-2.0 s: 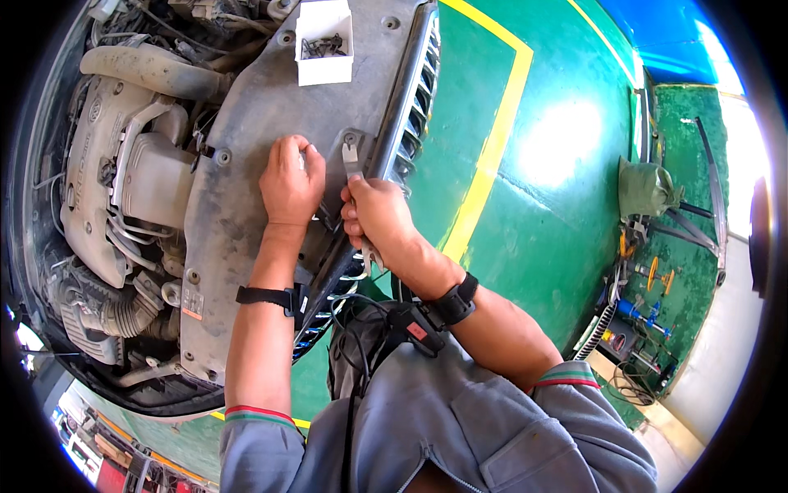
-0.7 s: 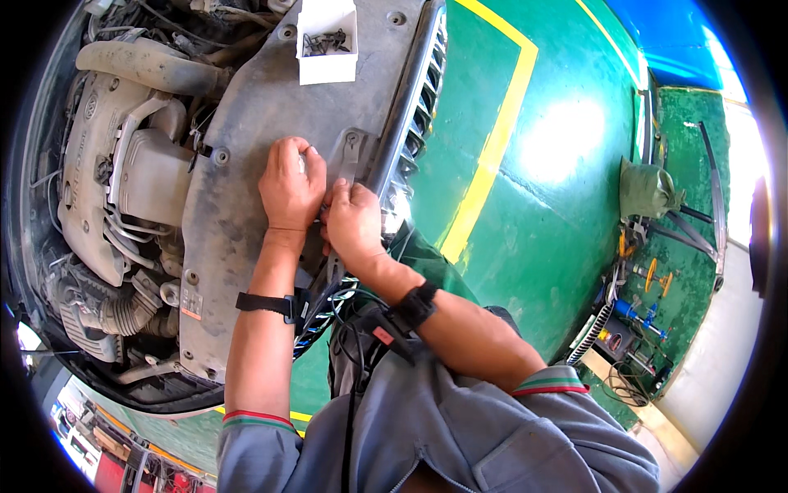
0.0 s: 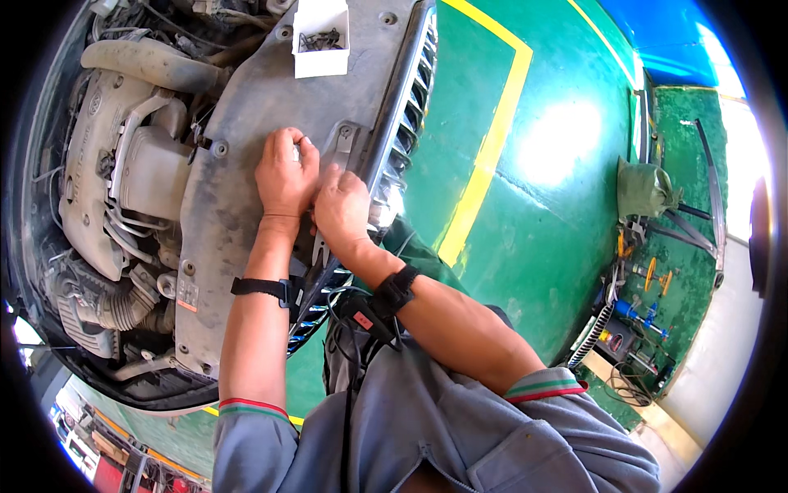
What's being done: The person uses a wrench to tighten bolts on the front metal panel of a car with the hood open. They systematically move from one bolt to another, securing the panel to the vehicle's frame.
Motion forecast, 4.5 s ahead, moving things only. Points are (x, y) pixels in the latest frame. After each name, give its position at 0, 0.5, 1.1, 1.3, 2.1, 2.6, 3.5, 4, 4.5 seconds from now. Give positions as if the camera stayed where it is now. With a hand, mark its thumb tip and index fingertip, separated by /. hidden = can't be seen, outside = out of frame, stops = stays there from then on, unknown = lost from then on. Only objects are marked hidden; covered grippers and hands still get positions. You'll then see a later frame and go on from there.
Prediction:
flat metal pry tool: (334, 187) (329, 190) (336, 184) (334, 180) (343, 180) (311, 177) (345, 166) (343, 178) (384, 177)
crumpled whitish rag: (295, 154) (289, 152) (280, 282) (287, 313) hidden hidden hidden hidden hidden
left hand: (304, 142)/(298, 138) (299, 140)/(293, 138) (251, 233)/(252, 222) (256, 270)/(263, 262) (278, 294)/(280, 291) (241, 285)/(239, 283) (247, 285)/(246, 285) stops
right hand: (333, 162)/(321, 189) (323, 189)/(313, 209) (333, 177)/(318, 201) (328, 176)/(320, 194) (331, 178)/(325, 188) (311, 164)/(296, 185) (329, 169)/(327, 178) (329, 175)/(328, 185) (375, 182)/(378, 199)

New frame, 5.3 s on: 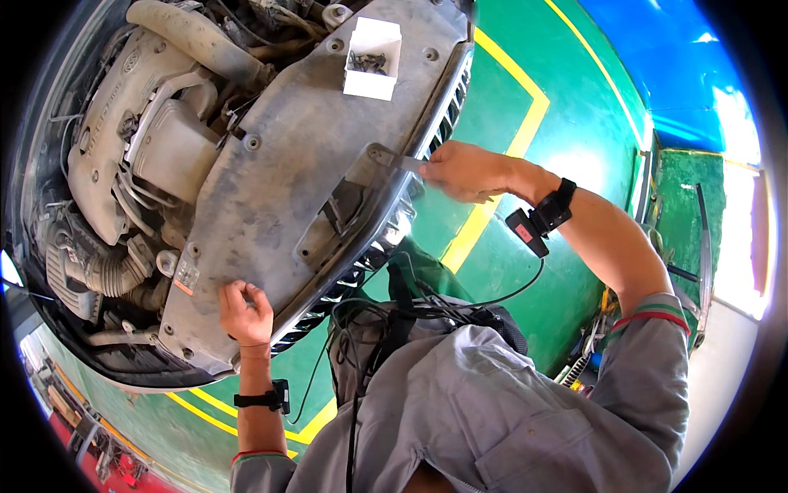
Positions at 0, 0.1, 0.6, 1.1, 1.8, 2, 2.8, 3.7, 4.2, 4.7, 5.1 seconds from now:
flat metal pry tool: (426, 169) (425, 167) (421, 175) (396, 204) (328, 208) (324, 201) (326, 199) (357, 207) (407, 193) (420, 176) (422, 173)
crumpled whitish rag: hidden hidden hidden hidden (316, 301) (310, 292) (322, 281) (367, 309) (355, 318) hidden hidden
left hand: (248, 287)/(246, 288) (247, 288)/(246, 289) (245, 290)/(243, 292) (244, 283)/(240, 286) (306, 232)/(315, 246) (297, 218)/(309, 228) (300, 218)/(310, 231) (347, 235)/(362, 257) (332, 247)/(339, 260) (357, 206)/(347, 200) (364, 177)/(358, 153)
right hand: (423, 172)/(444, 192) (422, 172)/(445, 191) (418, 176)/(439, 197) (389, 200)/(392, 221) (333, 191)/(317, 201) (330, 184)/(313, 193) (338, 185)/(323, 198) (351, 207)/(342, 216) (398, 192)/(404, 209) (415, 181)/(429, 198) (417, 175)/(426, 191)

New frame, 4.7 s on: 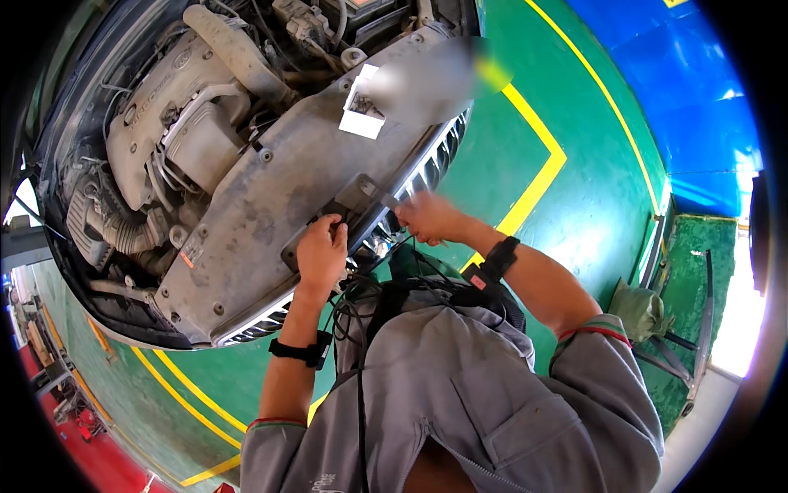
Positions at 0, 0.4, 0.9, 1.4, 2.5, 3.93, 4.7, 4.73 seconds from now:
flat metal pry tool: (400, 207) (400, 204) (431, 178) (428, 85) outside (423, 36) (425, 4) (428, 2)
small white box of clips: (366, 105) (366, 105) (366, 105) (367, 102) outside outside stops
long gray radiator cover panel: (295, 185) (295, 185) (295, 185) (295, 185) (295, 185) (295, 185) (297, 163) (298, 165)
left hand: (343, 224)/(337, 218) (354, 200)/(352, 180) (362, 193)/(357, 183) (360, 190)/(352, 186) (363, 192)/(354, 190) outside (304, 273)/(302, 274) (306, 270)/(302, 271)
right hand: (395, 210)/(407, 227) (396, 205)/(402, 221) (429, 183)/(442, 198) (394, 95)/(407, 113) outside/(405, 7) (430, 38)/(424, 32) (433, 10)/(447, 7) (434, 9)/(450, 7)

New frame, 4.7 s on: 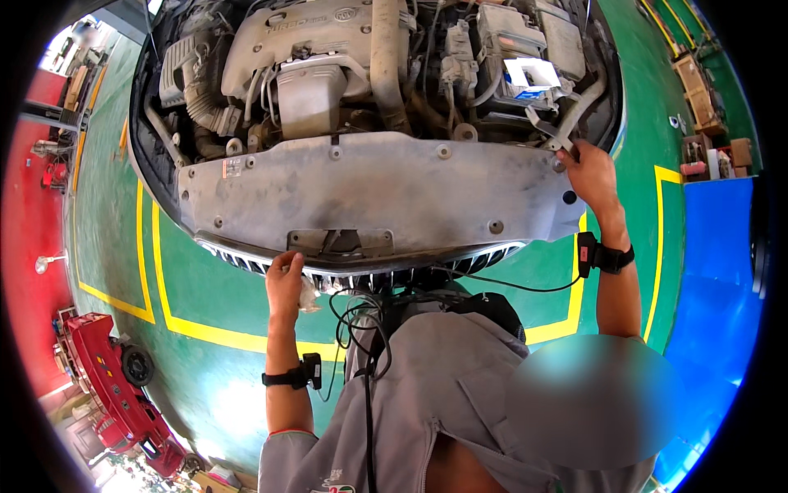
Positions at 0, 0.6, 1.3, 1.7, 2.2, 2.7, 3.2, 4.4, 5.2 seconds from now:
flat metal pry tool: (560, 141) (566, 141) (568, 154) (551, 150) (552, 148) (556, 165) (455, 256) (349, 262) (343, 247)
long gray radiator cover panel: (346, 195) (327, 197) (347, 192) (344, 193) stops
crumpled whitish rag: (307, 295) hidden hidden hidden hidden hidden hidden hidden (284, 288)
left hand: (299, 257)/(297, 253) (279, 237)/(263, 222) (264, 156)/(264, 148) (262, 156)/(263, 147) (247, 157)/(243, 154) (241, 164)/(238, 160) (251, 153)/(242, 155) (325, 277)/(319, 276) (308, 251)/(305, 259)
right hand: (559, 151)/(574, 159) (566, 157)/(580, 160) (566, 168)/(579, 160) (548, 162)/(557, 152) (548, 159)/(558, 151) (551, 171)/(564, 166) (454, 268)/(463, 262) (347, 260)/(337, 259) (339, 244)/(330, 242)

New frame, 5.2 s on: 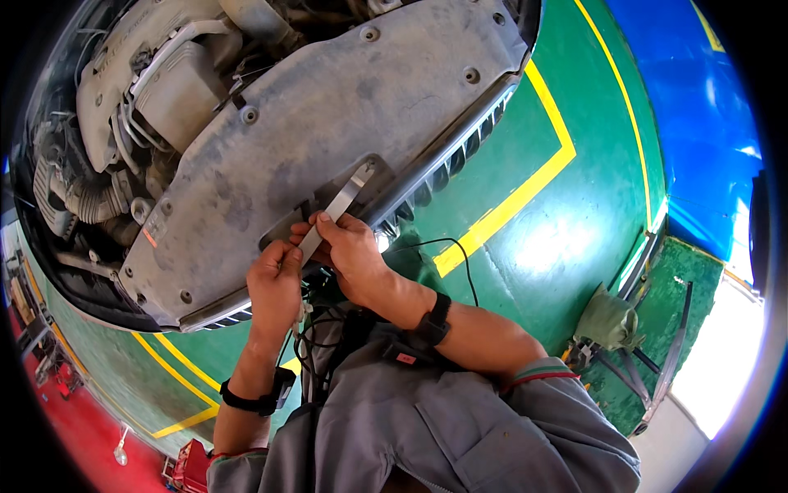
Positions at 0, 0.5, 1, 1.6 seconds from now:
flat metal pry tool: (330, 214) (335, 216) (333, 207) (343, 234)
crumpled whitish rag: (303, 311) (314, 323) (296, 305) hidden
left hand: (295, 250)/(298, 261) (308, 244)/(311, 255) (301, 240)/(301, 254) (297, 278)/(298, 285)
right hand: (323, 215)/(311, 221) (332, 207)/(321, 215) (329, 206)/(319, 217) (385, 167)/(386, 184)

